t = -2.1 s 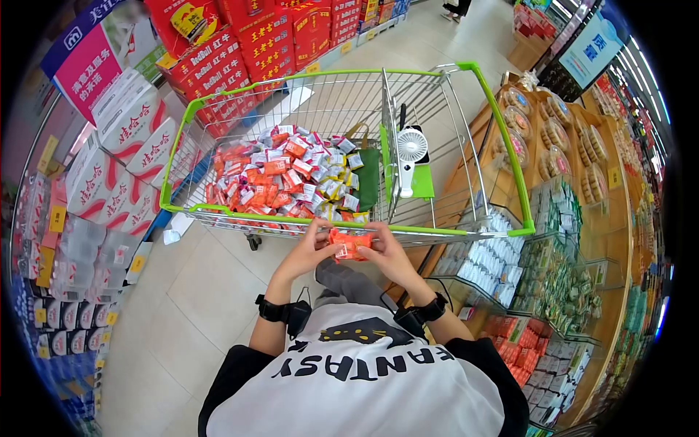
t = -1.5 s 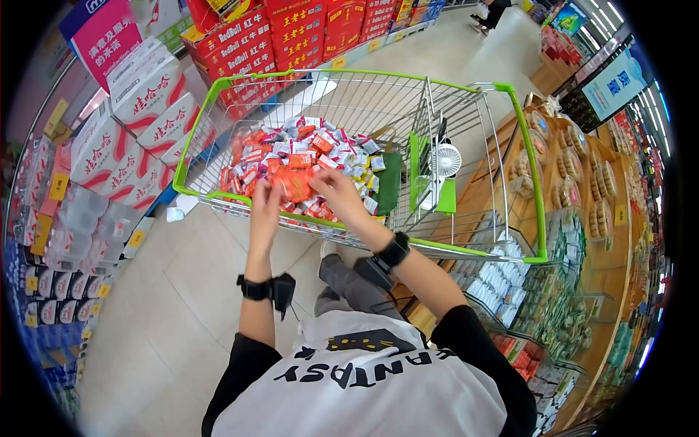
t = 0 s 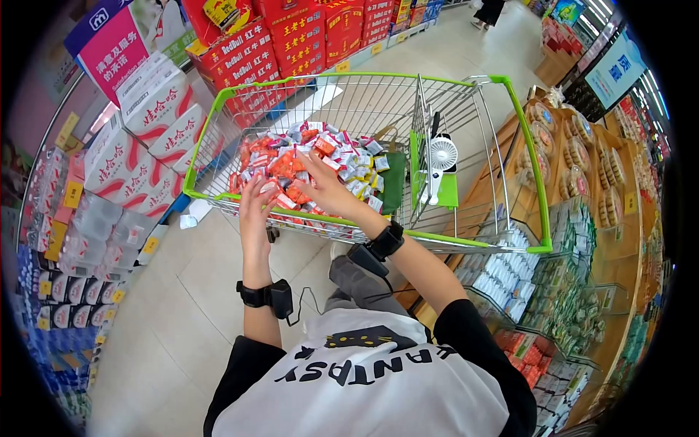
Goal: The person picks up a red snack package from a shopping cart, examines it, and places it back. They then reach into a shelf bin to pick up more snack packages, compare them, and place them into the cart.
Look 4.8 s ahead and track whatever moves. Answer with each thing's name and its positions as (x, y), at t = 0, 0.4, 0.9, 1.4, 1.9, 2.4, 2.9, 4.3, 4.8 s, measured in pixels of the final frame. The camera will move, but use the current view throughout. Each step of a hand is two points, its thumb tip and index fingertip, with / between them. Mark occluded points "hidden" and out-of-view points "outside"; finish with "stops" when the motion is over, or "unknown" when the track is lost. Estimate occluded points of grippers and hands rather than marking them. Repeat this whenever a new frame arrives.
red snack packets: hidden hidden hidden hidden hidden hidden hidden (573, 341) (534, 298)
left hand: (260, 190)/(259, 174) (289, 226)/(295, 222) (352, 235)/(358, 235) (433, 259)/(436, 258) (481, 294)/(485, 295) (496, 315)/(496, 318) (496, 316)/(496, 318) (500, 309)/(501, 309) (523, 308)/(543, 270)
right hand: (296, 183)/(300, 150) (357, 219)/(353, 202) (410, 257)/(399, 246) (466, 290)/(465, 267) (528, 314)/(528, 309) (544, 346)/(542, 353) (531, 365)/(534, 370) (570, 340)/(577, 344) (529, 311)/(543, 288)

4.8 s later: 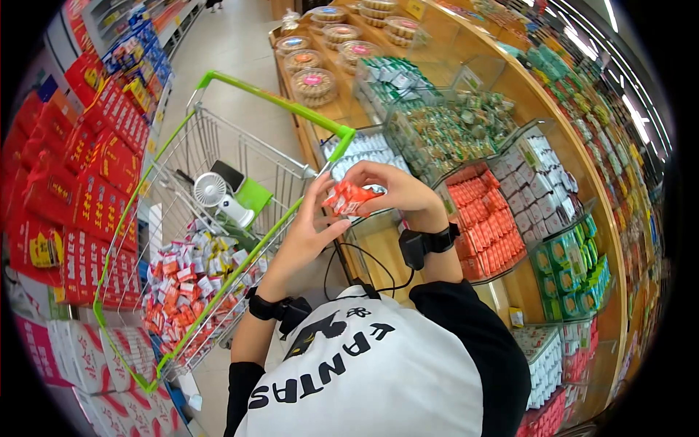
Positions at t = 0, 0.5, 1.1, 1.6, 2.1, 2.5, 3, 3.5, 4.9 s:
red snack packets: (349, 199) (298, 232) (264, 244) (268, 244) (271, 247) (270, 249) (272, 254) (272, 256) (230, 273)
left hand: (347, 219)/(327, 172) (295, 240)/(283, 216) (258, 257)/(243, 231) (255, 261)/(234, 234) (265, 270)/(242, 249) (265, 271)/(247, 250) (263, 274)/(241, 251) (267, 275)/(244, 260) (216, 286)/(217, 289)
right hand: (362, 210)/(348, 181) (306, 240)/(289, 214) (276, 244)/(266, 220) (280, 240)/(269, 217) (284, 240)/(267, 215) unknown

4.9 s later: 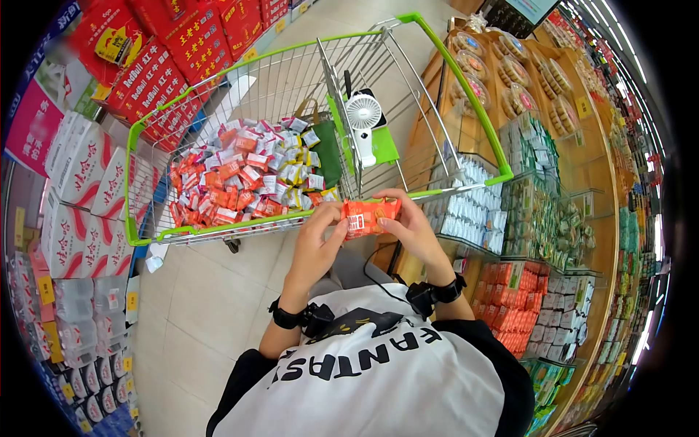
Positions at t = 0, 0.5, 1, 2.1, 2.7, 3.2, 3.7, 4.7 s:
red snack packets: (370, 216) (350, 188) (295, 217) (263, 264) (304, 199) (314, 191) (285, 206) (214, 196)
left hand: (345, 219)/(341, 220) (323, 192)/(318, 194) (275, 234)/(276, 236) (246, 277)/(249, 279) (279, 207)/(280, 207) (286, 196)/(285, 198) (258, 214)/(258, 220) (201, 212)/(205, 214)
right hand: (379, 218)/(378, 192) (360, 192)/(356, 165) (307, 219)/(293, 193) (271, 264)/(261, 246) (314, 201)/(310, 175) (323, 191)/(321, 165) (296, 200)/(293, 178) (222, 185)/(233, 179)

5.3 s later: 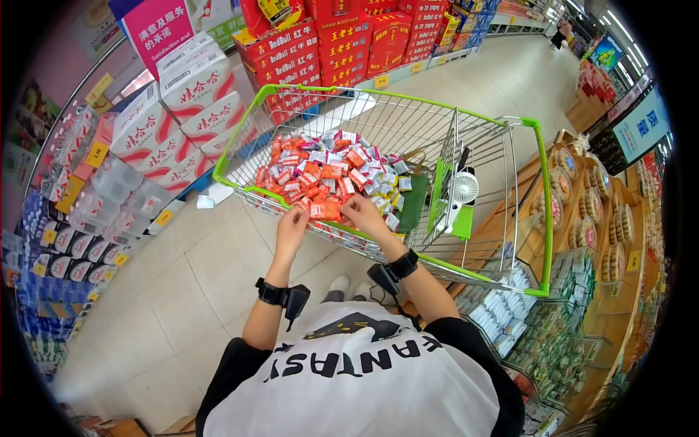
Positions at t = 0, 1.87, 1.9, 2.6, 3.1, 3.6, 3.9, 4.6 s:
left hand: (306, 207)/(309, 213) (284, 376)/(292, 378) (282, 373)/(290, 378) (313, 406)/(318, 410) (310, 402)/(314, 405) (307, 399)/(310, 402) (305, 397)/(308, 401) (301, 396)/(304, 399)
right hand: (340, 204)/(344, 208) (368, 237)/(357, 229) (368, 237)/(357, 229) (366, 239)/(355, 231) (364, 242)/(355, 234) (367, 243)/(357, 235) (366, 246)/(357, 238) (368, 252)/(360, 244)

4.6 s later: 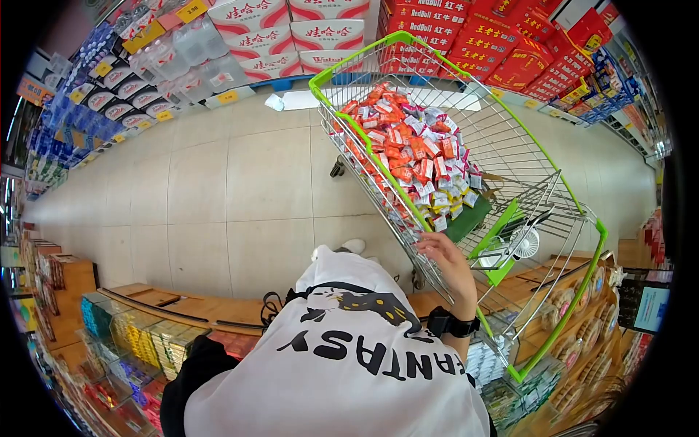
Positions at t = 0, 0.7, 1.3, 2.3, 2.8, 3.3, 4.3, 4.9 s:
left hand: (267, 335)/(268, 338) (266, 334)/(265, 337) (264, 331)/(264, 334) (362, 196)/(364, 191) (474, 319)/(479, 318) (440, 377)/(442, 380) (433, 401)/(434, 402) (431, 415)/(430, 416)

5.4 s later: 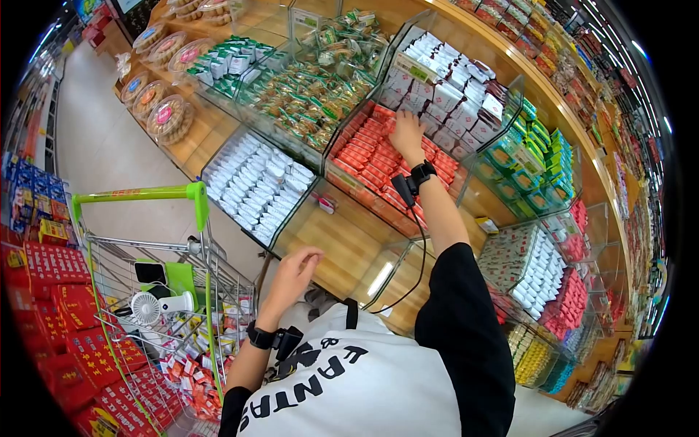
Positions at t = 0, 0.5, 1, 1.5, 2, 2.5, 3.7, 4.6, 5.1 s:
red snack packet with white label: hidden (308, 155) (223, 261) (184, 297) (185, 312) (188, 328) (178, 343) (173, 350) (172, 350)
red snack packet with white label: hidden (315, 167) (234, 279) (197, 311) (200, 322) (206, 325) (214, 325) hidden hidden
left hand: (315, 256)/(319, 251) (287, 255)/(277, 230) (237, 293)/(211, 256) (201, 321)/(176, 295) (207, 330)/(180, 309) (201, 335)/(183, 318) (190, 357)/(159, 327) (181, 364)/(153, 333) (179, 364)/(153, 332)
right hand: (395, 130)/(398, 113) (316, 179)/(322, 142) (234, 288)/(225, 248) (222, 315)/(207, 293) (216, 330)/(195, 310) (214, 336)/(186, 313) (227, 335)/(203, 313) unknown

